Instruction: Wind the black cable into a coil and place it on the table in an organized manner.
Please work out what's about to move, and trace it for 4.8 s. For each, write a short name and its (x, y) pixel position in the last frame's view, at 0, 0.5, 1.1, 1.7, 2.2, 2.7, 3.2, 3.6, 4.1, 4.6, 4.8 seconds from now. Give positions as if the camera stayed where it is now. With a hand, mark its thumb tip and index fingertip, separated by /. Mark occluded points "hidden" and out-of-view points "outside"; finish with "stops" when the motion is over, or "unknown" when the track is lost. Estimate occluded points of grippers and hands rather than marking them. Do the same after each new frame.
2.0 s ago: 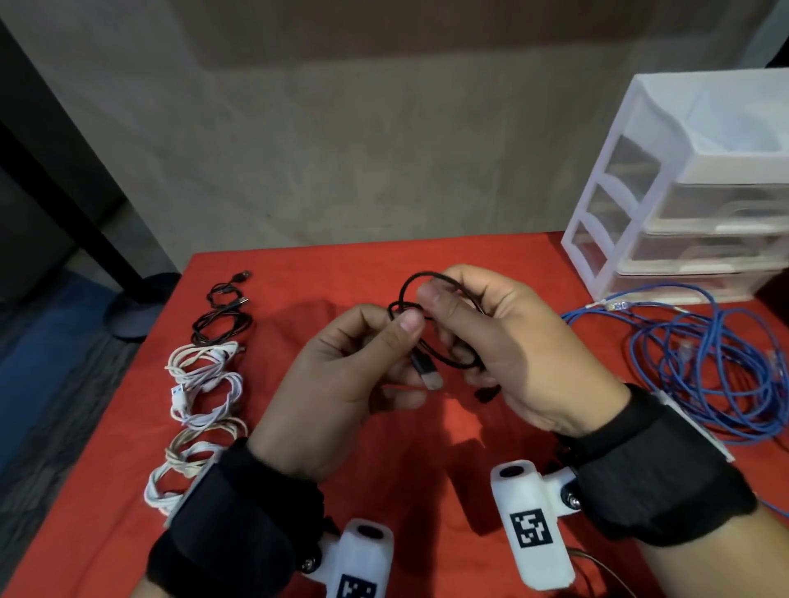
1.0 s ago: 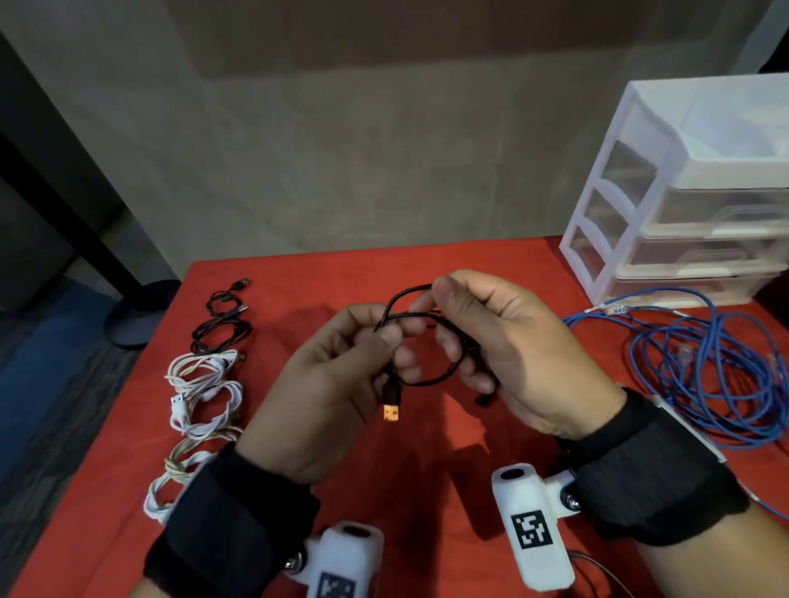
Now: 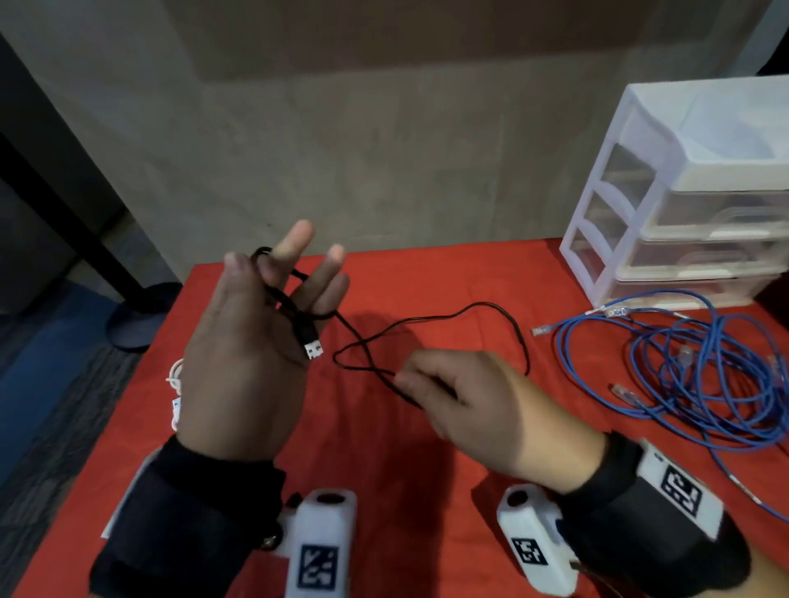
black USB cable: (351, 330) (423, 333) (422, 351) (376, 364) (316, 319) (403, 335) (323, 305) (402, 341) (401, 338) (386, 317) (365, 313)
left hand: (247, 254)/(287, 278) (403, 321)/(426, 374) (400, 331)/(411, 378) (355, 311)/(361, 334) (277, 261)/(317, 276) (384, 325)/(389, 374) (263, 269)/(269, 290) (354, 298)/(372, 334) (367, 303)/(391, 333) (348, 292)/(367, 328) (316, 284)/(337, 314)
right hand: (398, 378)/(425, 405) (456, 299)/(440, 295) (434, 309)/(439, 323) (400, 363)/(403, 386) (386, 383)/(375, 387) (428, 312)/(435, 320) (447, 345)/(449, 359) (421, 307)/(397, 317) (406, 335)/(385, 324) (411, 330)/(424, 313) (437, 318)/(454, 327)

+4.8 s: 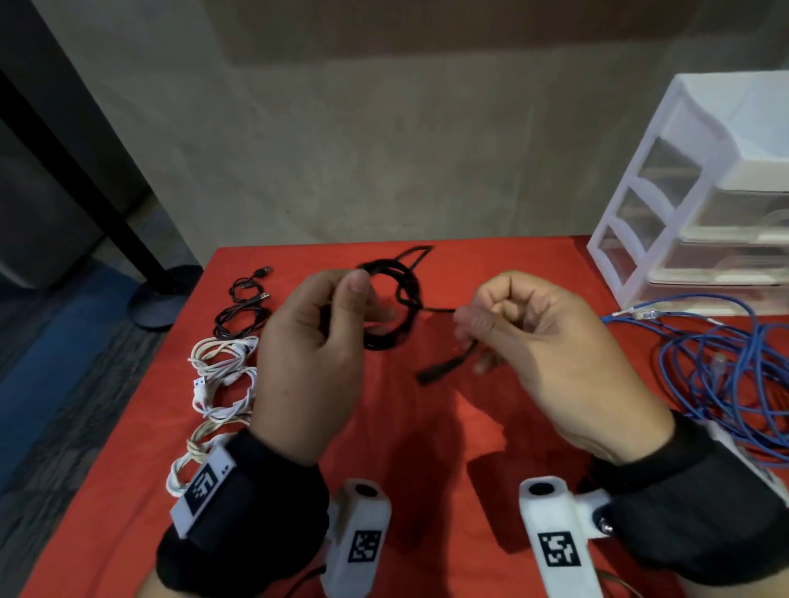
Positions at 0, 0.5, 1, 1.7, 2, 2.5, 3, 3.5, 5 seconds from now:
black USB cable: (392, 302) (386, 293) (396, 297) (416, 375) (416, 376) (424, 368) (417, 340) (422, 351) (401, 341)
left hand: (345, 270)/(364, 302) (331, 260)/(357, 274) (351, 271)/(379, 281) (398, 289)/(422, 334) (398, 297)/(422, 343) (408, 311)/(392, 364) (386, 294)/(399, 335) (398, 295)/(402, 340) (371, 292)/(383, 326)
right hand: (465, 311)/(482, 321) (491, 298)/(496, 298) (454, 310)/(459, 306) (402, 345)/(405, 318) (403, 347)/(406, 348) (533, 260)/(534, 248) (422, 336)/(414, 316) (420, 340)/(404, 299) (454, 336)/(429, 336)

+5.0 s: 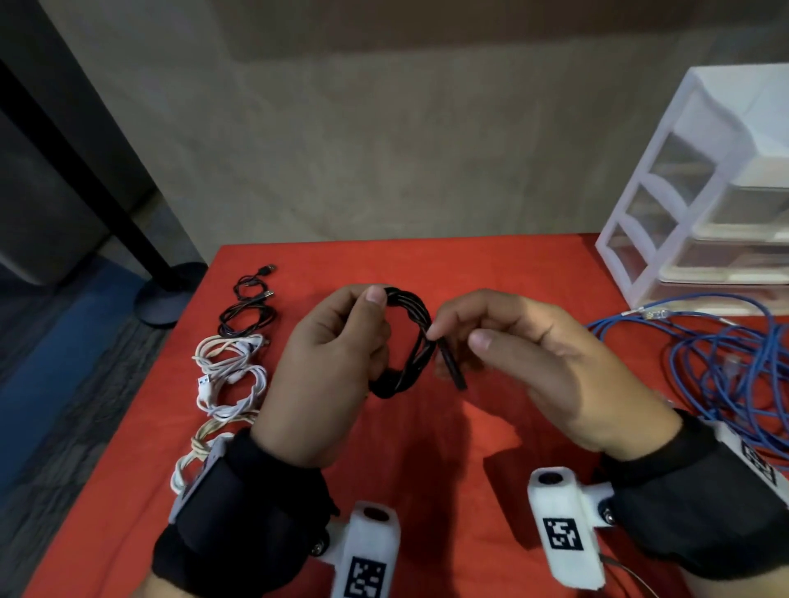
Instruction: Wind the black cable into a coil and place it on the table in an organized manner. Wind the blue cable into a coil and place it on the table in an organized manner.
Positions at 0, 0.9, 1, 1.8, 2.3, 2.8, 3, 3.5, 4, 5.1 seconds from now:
black USB cable: (407, 342) (409, 343) (414, 348) (420, 344) (422, 347) (271, 242) (247, 243) (256, 266) stops
blue ethernet cable: (703, 364) (703, 364) (703, 364) (703, 364) (703, 364) hidden hidden hidden outside (456, 321)
tangled bunch of blue cables: (737, 372) (737, 372) (737, 372) (737, 372) (737, 372) (737, 372) (737, 372) (737, 372) (737, 372) (567, 329)
left hand: (377, 292)/(389, 326) (393, 294)/(410, 291) (397, 298)/(411, 299) (395, 294)/(395, 305) (396, 313)/(404, 317) (216, 283)/(223, 274) (196, 289)/(213, 298) (278, 299)/(274, 303) (642, 350)/(634, 348) (367, 299)/(351, 308)
right hand: (461, 337)/(436, 336) (425, 346)/(422, 365) (432, 352)/(431, 374) (432, 355)/(409, 340) (429, 328)/(414, 324) (282, 248)/(277, 233) (256, 265)/(248, 249) (278, 256)/(266, 253) (727, 294)/(728, 301) (608, 344)/(607, 337)

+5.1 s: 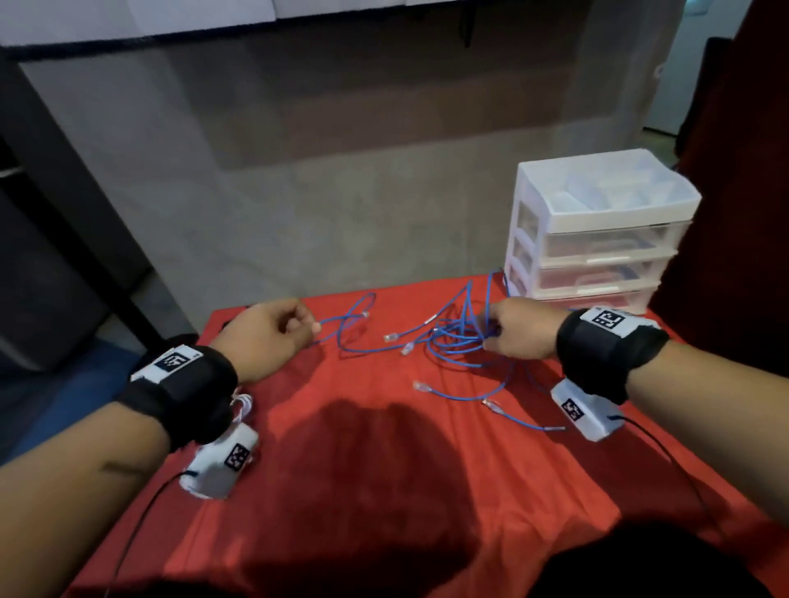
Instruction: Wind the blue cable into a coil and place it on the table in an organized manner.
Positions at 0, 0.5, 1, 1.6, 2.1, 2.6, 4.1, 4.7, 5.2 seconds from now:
blue ethernet cable: (364, 330) (378, 266) (375, 272) (386, 355) (369, 363) (363, 354) (358, 333) (331, 319) (362, 298)
left hand: (317, 329)/(306, 336) (344, 272)/(347, 285) (321, 297)/(331, 299) (362, 337)/(366, 339) (336, 345)/(362, 356) (332, 325)/(355, 348) (359, 338)/(378, 363) (299, 308)/(306, 307) (343, 326)/(343, 319)
right hand: (486, 344)/(486, 339) (417, 271)/(421, 291) (435, 268)/(430, 284) (413, 317)/(395, 306) (389, 327)/(375, 329) (378, 336)/(383, 356) (377, 310)/(397, 315) (341, 355)/(347, 384) (385, 307)/(386, 324)

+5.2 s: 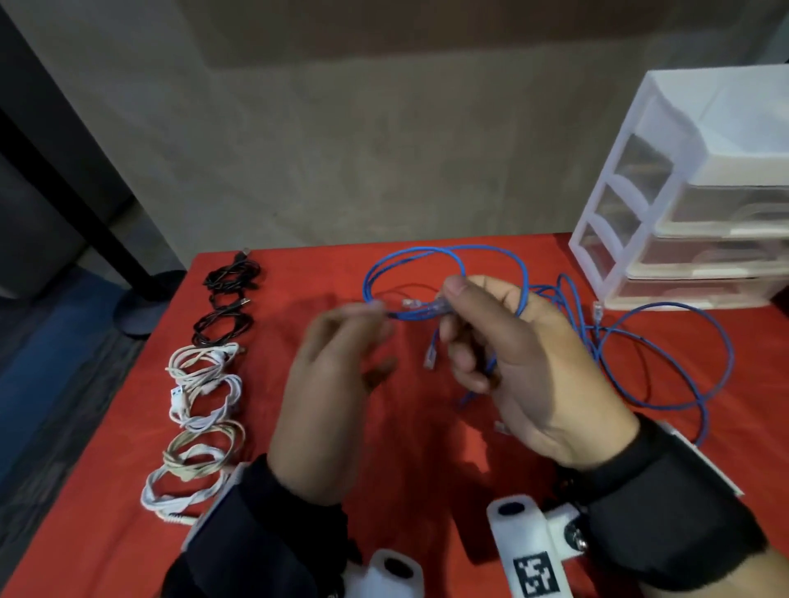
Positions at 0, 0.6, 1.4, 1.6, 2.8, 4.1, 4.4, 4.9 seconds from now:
blue ethernet cable: (438, 281) (417, 309) (393, 351) (382, 291) (232, 287) (173, 257) (339, 312) (354, 323)
tangled bunch of blue cables: (598, 339) (598, 339) (598, 339) (598, 339) (610, 338) (505, 357) stops
left hand: (384, 311)/(381, 298) (392, 298)/(418, 338) (350, 309)/(366, 367) (373, 309)/(394, 341) (158, 241)/(170, 255) (92, 208)/(91, 229) (236, 232)/(262, 288) (307, 271)/(328, 297)
right hand: (451, 285)/(452, 313) (436, 316)/(445, 337) (451, 290)/(503, 295) (432, 249)/(460, 285) (655, 351)/(602, 285) (432, 370)/(431, 386) (408, 247)/(382, 247) (353, 296)/(345, 272)

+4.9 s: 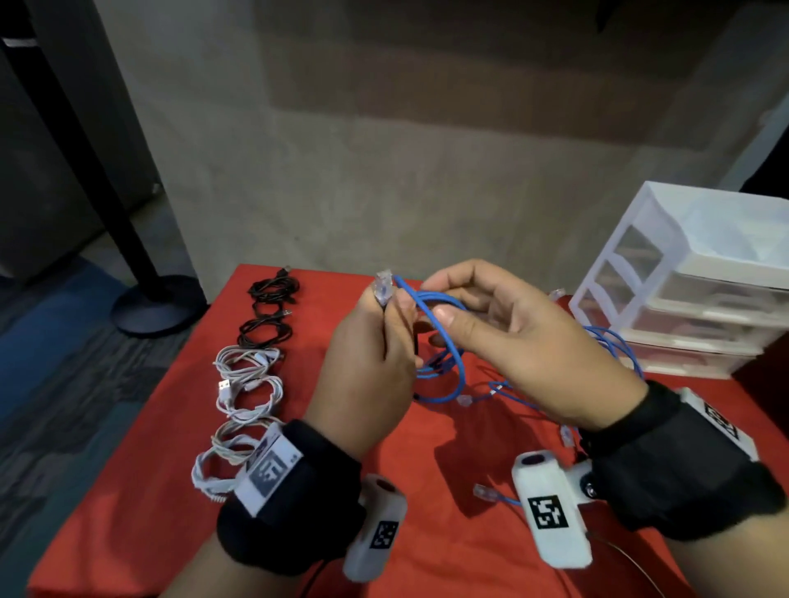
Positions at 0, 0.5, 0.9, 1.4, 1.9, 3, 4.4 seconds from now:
blue ethernet cable: (432, 339) (426, 351) (446, 344) (426, 338) (428, 313) (382, 306) (433, 328)
left hand: (401, 294)/(410, 316) (404, 308)/(406, 304) (412, 290)/(427, 329) (403, 286)/(419, 312) (381, 263)/(400, 288) (325, 266)/(349, 287) (393, 284)/(402, 306)
right hand: (438, 317)/(429, 299) (415, 319)/(403, 310) (473, 303)/(445, 270) (451, 303)/(419, 268) (437, 301)/(436, 246) (626, 194)/(602, 210) (473, 391)/(494, 410)

